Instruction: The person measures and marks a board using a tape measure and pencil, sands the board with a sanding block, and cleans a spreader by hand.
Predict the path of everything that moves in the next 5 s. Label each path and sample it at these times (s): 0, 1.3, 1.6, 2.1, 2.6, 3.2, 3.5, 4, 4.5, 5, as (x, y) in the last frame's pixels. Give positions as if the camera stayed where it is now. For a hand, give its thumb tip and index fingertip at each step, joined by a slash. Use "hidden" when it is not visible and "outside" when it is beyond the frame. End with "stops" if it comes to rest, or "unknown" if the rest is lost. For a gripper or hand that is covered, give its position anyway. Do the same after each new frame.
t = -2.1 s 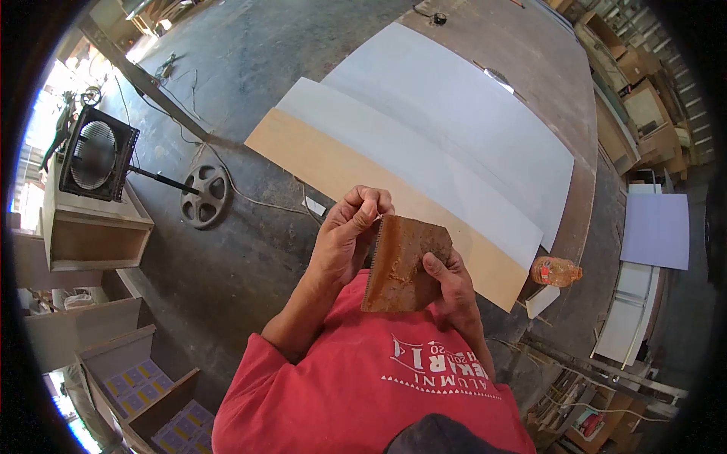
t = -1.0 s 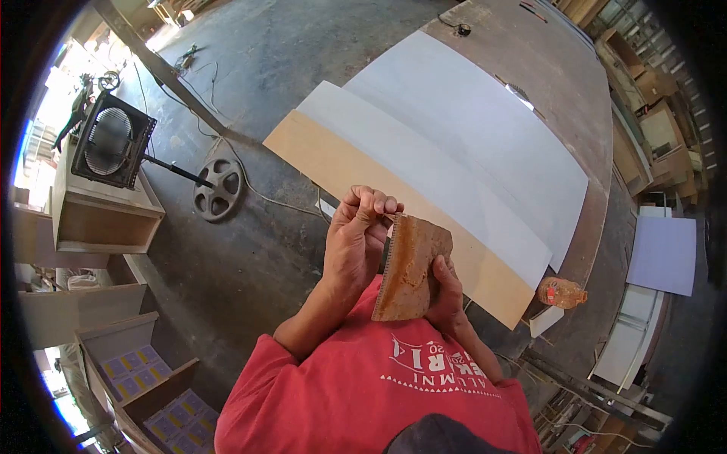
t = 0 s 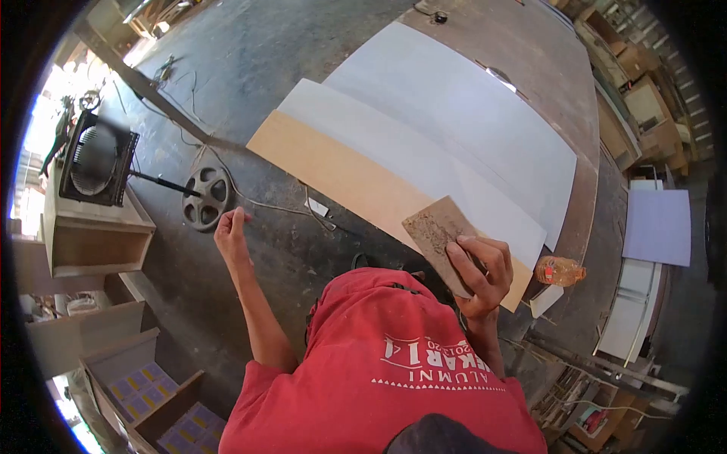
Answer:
brown notched glue spreader: (446, 242) (412, 267) (399, 275) (446, 276) (462, 252) (434, 263) (435, 263) (418, 278) (423, 262) (524, 233)
left hand: (238, 214)/(235, 205) (378, 257)/(371, 254) (369, 233)/(368, 236) (235, 191)/(233, 192) (273, 226)/(276, 224) (387, 276)/(394, 262) (386, 273)/(391, 260) (375, 293)/(375, 283) (372, 277)/(371, 269) (308, 245)/(308, 243)
right hand: (448, 262)/(452, 247) (429, 285)/(423, 271) (410, 285)/(408, 267) (458, 287)/(457, 275) (460, 279)/(451, 271) (436, 287)/(427, 271) (443, 282)/(432, 269) (436, 296)/(416, 283) (432, 283)/(419, 271) (526, 251)/(526, 234)

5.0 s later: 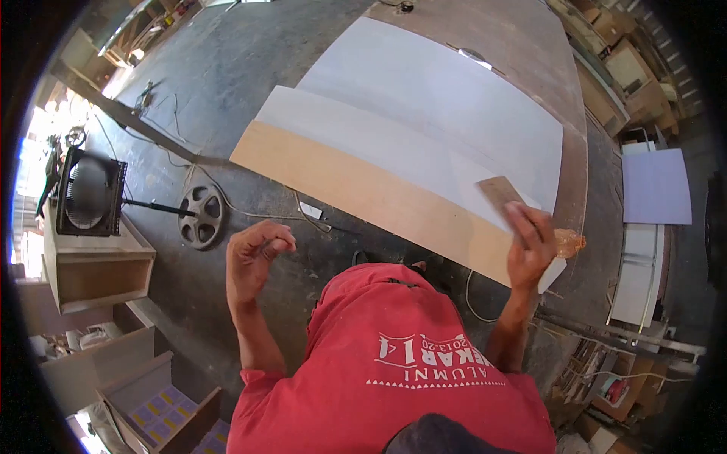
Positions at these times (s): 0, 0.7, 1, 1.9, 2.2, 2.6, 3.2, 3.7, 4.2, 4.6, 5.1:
brown notched glue spreader: (508, 205) (448, 239) (425, 249) (402, 261) (412, 255) (423, 239) (415, 262) (406, 272) (413, 247) stops
left hand: (289, 245)/(288, 243) (390, 250)/(397, 236) (387, 231)/(387, 222) (380, 230)/(371, 250) (343, 207)/(349, 232) (346, 218)/(346, 214) (373, 262)/(375, 251) (378, 276)/(376, 271) (388, 241)/(401, 224) (380, 232)/(385, 222) (386, 234)/(388, 225)
right hand: (514, 224)/(510, 206) (443, 263)/(438, 251) (431, 261)/(428, 246) (430, 247)/(415, 231) (432, 238)/(411, 227) (421, 275)/(416, 260) (424, 269)/(421, 257) (426, 272)/(416, 258) (438, 239)/(429, 224) stops

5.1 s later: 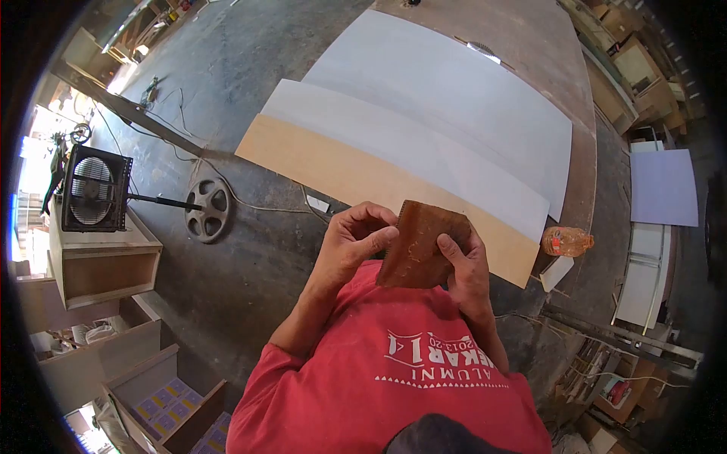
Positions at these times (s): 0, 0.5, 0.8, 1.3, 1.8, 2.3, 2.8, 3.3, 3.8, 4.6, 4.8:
brown notched glue spreader: (423, 245) (420, 251) (421, 253) (421, 251) (424, 246) (420, 253) (418, 254) (449, 228) (427, 220) (504, 229) (512, 263)
left hand: (392, 231)/(394, 222) (391, 239)/(394, 230) (393, 241)/(392, 232) (396, 241)/(392, 235) (396, 233)/(400, 224) (398, 239)/(399, 232) (395, 240)/(393, 233) (374, 219)/(374, 218) (387, 194)/(391, 189) (432, 230)/(438, 230) (464, 230)/(471, 227)
right hand: (442, 235)/(437, 219) (438, 238)/(435, 221) (438, 239)/(435, 221) (440, 234)/(435, 217) (443, 229)/(434, 211) (436, 231)/(422, 214) (432, 233)/(417, 217) (467, 212)/(453, 194) (449, 206)/(447, 192) (527, 225)/(520, 208) (534, 258)/(524, 237)

